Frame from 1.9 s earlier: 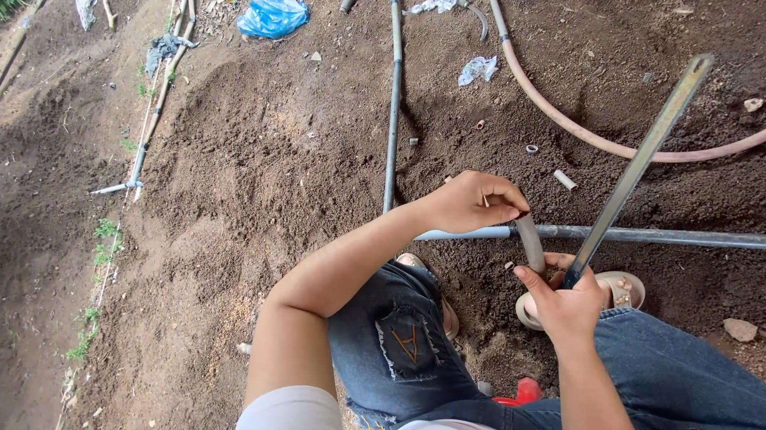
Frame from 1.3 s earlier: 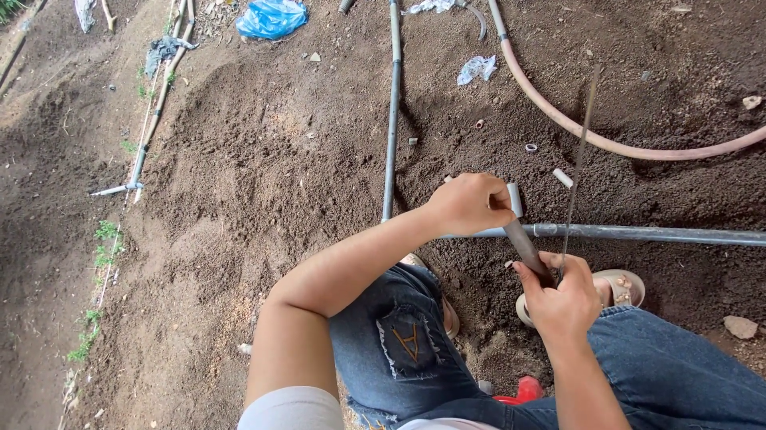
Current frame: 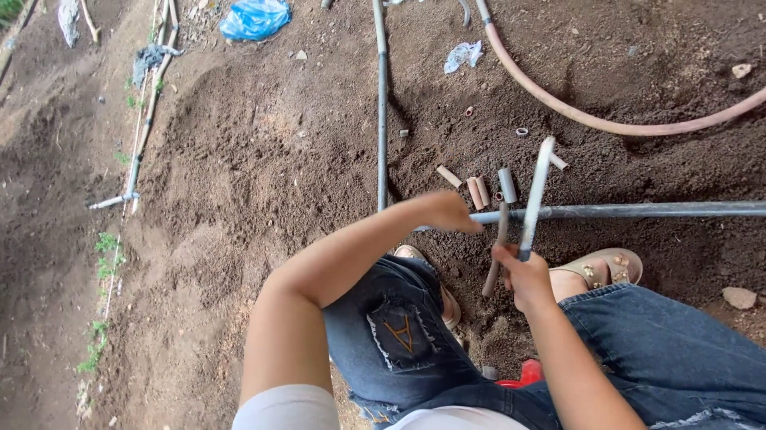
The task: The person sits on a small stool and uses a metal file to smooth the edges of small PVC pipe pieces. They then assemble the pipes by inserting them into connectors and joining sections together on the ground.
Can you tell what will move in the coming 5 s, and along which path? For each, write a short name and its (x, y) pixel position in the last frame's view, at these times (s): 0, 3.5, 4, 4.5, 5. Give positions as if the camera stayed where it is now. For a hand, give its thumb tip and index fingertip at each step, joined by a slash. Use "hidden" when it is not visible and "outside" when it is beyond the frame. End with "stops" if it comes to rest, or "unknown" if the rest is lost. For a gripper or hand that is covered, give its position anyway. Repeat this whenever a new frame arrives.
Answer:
metal saw blade with black handle: (536, 197) hidden hidden (573, 37) (492, 66)
long thin beige tube piece: (497, 251) hidden (453, 134) stops
left hand: (476, 225)/(458, 234) (398, 300)/(402, 314) (384, 244)/(388, 250) (387, 204)/(389, 208) (395, 293)/(395, 293)

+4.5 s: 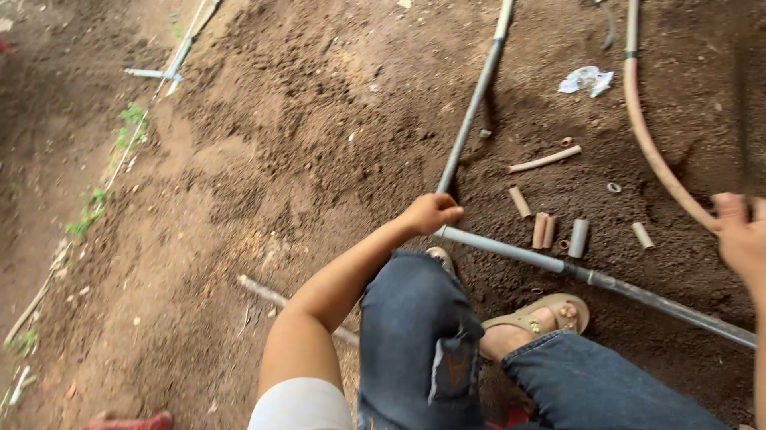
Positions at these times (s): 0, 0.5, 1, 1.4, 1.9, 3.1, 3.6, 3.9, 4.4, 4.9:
metal saw blade with black handle: (742, 125) (637, 117) (670, 115) (617, 98) (628, 12) (709, 133) (579, 157) (569, 160) (570, 169) (535, 139)
long thin beige tube piece: (546, 159) (546, 159) (546, 159) (546, 159) (546, 159) (546, 159) (546, 159) (546, 159) (540, 160) (534, 146)
left hand: (459, 214)/(455, 216) (430, 303)/(426, 299) (446, 289)/(438, 288) (446, 232)/(447, 222) (520, 204)/(520, 186) (453, 292)/(454, 277) (406, 300)/(418, 278) (373, 298)/(382, 280) (370, 294)/(377, 277) (391, 293)/(397, 274)
right hand: (726, 193)/(725, 201) (630, 185)/(625, 191) (647, 184)/(631, 194) (612, 165)/(603, 175) (616, 80)/(607, 87) (677, 171)/(648, 175) (583, 209)/(586, 209) (568, 186)/(581, 179) (563, 187)/(572, 188) (546, 184)/(550, 184)

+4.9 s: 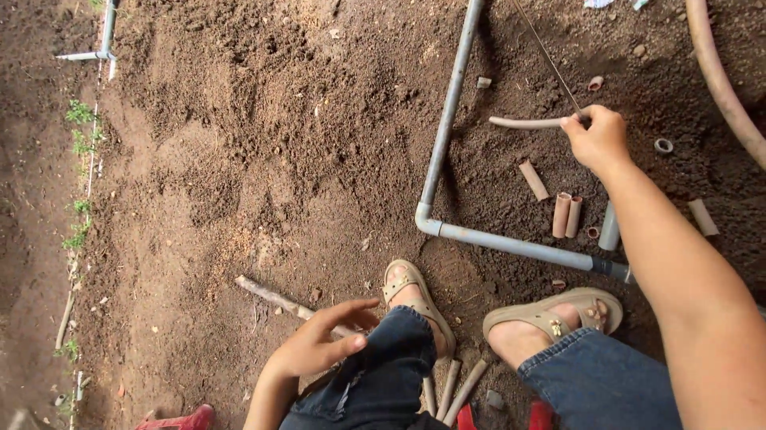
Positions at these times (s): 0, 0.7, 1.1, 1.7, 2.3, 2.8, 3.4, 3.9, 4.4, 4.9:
metal saw blade with black handle: (551, 62) (675, 129) (714, 126) outside outside (756, 104) (710, 134) outside outside outside
long thin beige tube piece: (536, 123) (486, 252) (501, 271) (506, 223) (576, 219) (529, 254) (475, 301) (511, 314) (515, 333) (438, 344)
short pinkish pipe piece: (561, 215) (561, 215) (561, 215) (561, 215) (589, 209) (550, 223) (504, 260) (585, 242) (577, 253) (570, 261)
short gray PVC connector: (610, 227) (610, 227) (613, 214) (670, 210) (684, 203) (628, 230) (576, 291) (752, 325) (738, 339) (722, 340)
left hand: (369, 343)/(380, 303) (489, 263)/(491, 249) (503, 272)/(505, 258) (532, 215)/(524, 220) (587, 219)/(579, 218) (552, 239)/(554, 219) (507, 281)/(507, 250) (500, 266)/(530, 240) (510, 284)/(533, 253) (509, 289)/(517, 258)
right hand: (569, 125)/(576, 122) (626, 202)/(635, 200) (603, 213)/(628, 205) (680, 194)/(693, 181) (686, 184)/(701, 174) (636, 183)/(636, 189) (587, 222)/(591, 203) (737, 231)/(755, 194) (723, 237)/(738, 199) (719, 255)/(737, 207)

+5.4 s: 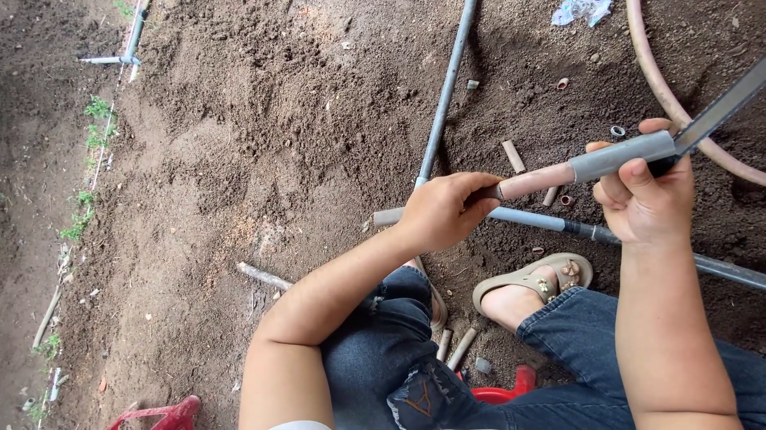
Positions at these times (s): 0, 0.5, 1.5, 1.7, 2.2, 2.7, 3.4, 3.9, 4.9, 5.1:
metal saw blade with black handle: (718, 110) (715, 103) (651, 90) (697, 115) (696, 75) (627, 131) (631, 143) (622, 161) stops
long thin beige tube piece: (436, 205) (430, 203) (421, 204) (415, 199) (415, 205) hidden hidden hidden hidden hidden
short pinkish pipe piece: (536, 180) (528, 178) (501, 185) (505, 177) (494, 174) (484, 173) (479, 184) (486, 195) (490, 218) (491, 214)
short gray PVC connector: (621, 156) (610, 156) (549, 172) (604, 154) (588, 160) (569, 190) (567, 211) (567, 211) (537, 211) (537, 211)
left hand: (491, 206)/(497, 184) (485, 198)/(490, 180) (502, 199)/(484, 182) (488, 189)/(474, 188) (478, 197)/(469, 186) (472, 193)/(464, 191) (467, 201)/(461, 199) (473, 209)/(464, 205) (479, 228)/(468, 222) (479, 221)/(471, 215)
right hand: (641, 168)/(653, 127) (619, 161)/(636, 131) (569, 171)/(575, 158) (632, 137)/(628, 140) (603, 155)/(609, 145) (575, 176)/(584, 185) (637, 185)/(648, 195) (724, 216)/(730, 208) (550, 212)/(548, 215) (552, 211)/(547, 209)

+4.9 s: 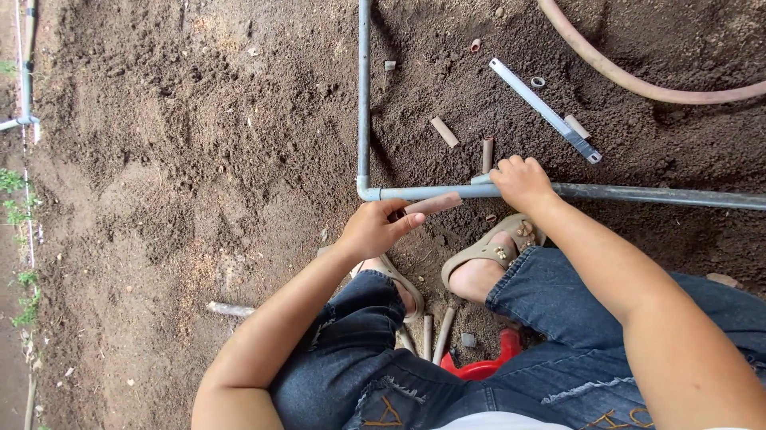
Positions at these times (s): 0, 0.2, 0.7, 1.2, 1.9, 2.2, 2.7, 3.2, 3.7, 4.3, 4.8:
long thin beige tube piece: hidden hidden hidden hidden hidden hidden hidden (403, 254) (429, 191) (524, 182) (511, 170)
short pinkish pipe piece: (432, 205) (432, 201) (443, 182) (466, 200) (489, 196) (494, 190) (510, 180) (505, 180) (465, 213) (518, 143) (486, 218)
short gray PVC connector: (482, 179) (482, 180) (447, 154) (408, 196) (443, 250) (443, 247) (441, 211) (414, 190) (357, 145) (408, 216) (423, 250)
left hand: (422, 221)/(414, 214) (421, 213)/(415, 206) (419, 194)/(429, 184) (447, 217)/(451, 199) (466, 246)/(457, 249) (463, 236)/(450, 235) (450, 211)/(448, 188) (421, 186)/(429, 169) (368, 154)/(381, 146) (430, 221)/(431, 188) (448, 248)/(439, 214)
right hand: (500, 172)/(499, 175) (501, 171)/(496, 170) (465, 176)/(460, 166) (460, 214)/(463, 184) (458, 216)/(461, 190) (463, 210)/(463, 182) (473, 191)/(484, 162) (466, 190)/(476, 167) (440, 232)/(449, 216) (500, 159)/(509, 143) (468, 242)/(465, 203)

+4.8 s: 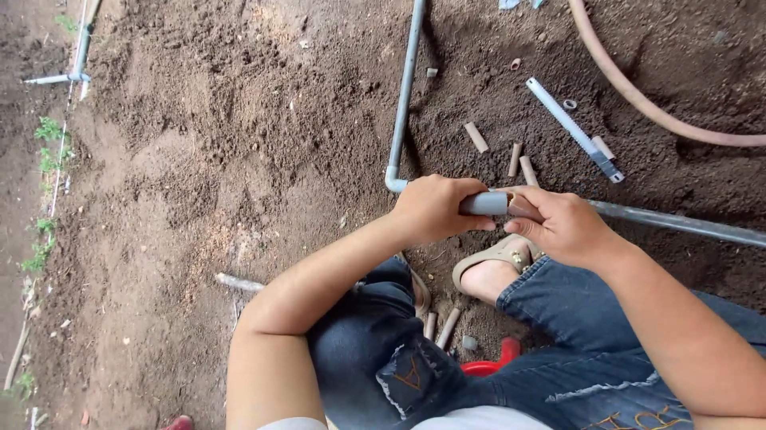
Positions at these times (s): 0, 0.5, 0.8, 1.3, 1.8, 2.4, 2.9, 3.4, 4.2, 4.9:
short pinkish pipe piece: (524, 207) (515, 229) (522, 228) (521, 232) (542, 232) (490, 176) (444, 134) (483, 137) (538, 164) (545, 178)
short gray PVC connector: (483, 204) (487, 224) (486, 223) (487, 227) (503, 233) (441, 220) (419, 170) (449, 194) (504, 201) (503, 206)
black electrical tape roll: hidden hidden hidden hidden hidden hidden outside outside (534, 238) (558, 238)
left hand: (486, 227)/(480, 197) (469, 237)/(468, 212) (480, 242)/(473, 214) (488, 256)/(475, 220) (510, 243)/(515, 243) (465, 197)/(475, 208) (427, 153)/(441, 161) (465, 160)/(475, 167) (526, 224)/(521, 190) (528, 227)/(525, 199)
right hand: (504, 225)/(505, 192) (498, 248)/(502, 219) (505, 246)/(511, 208) (503, 246)/(509, 216) (532, 249)/(538, 194) outside outside unknown

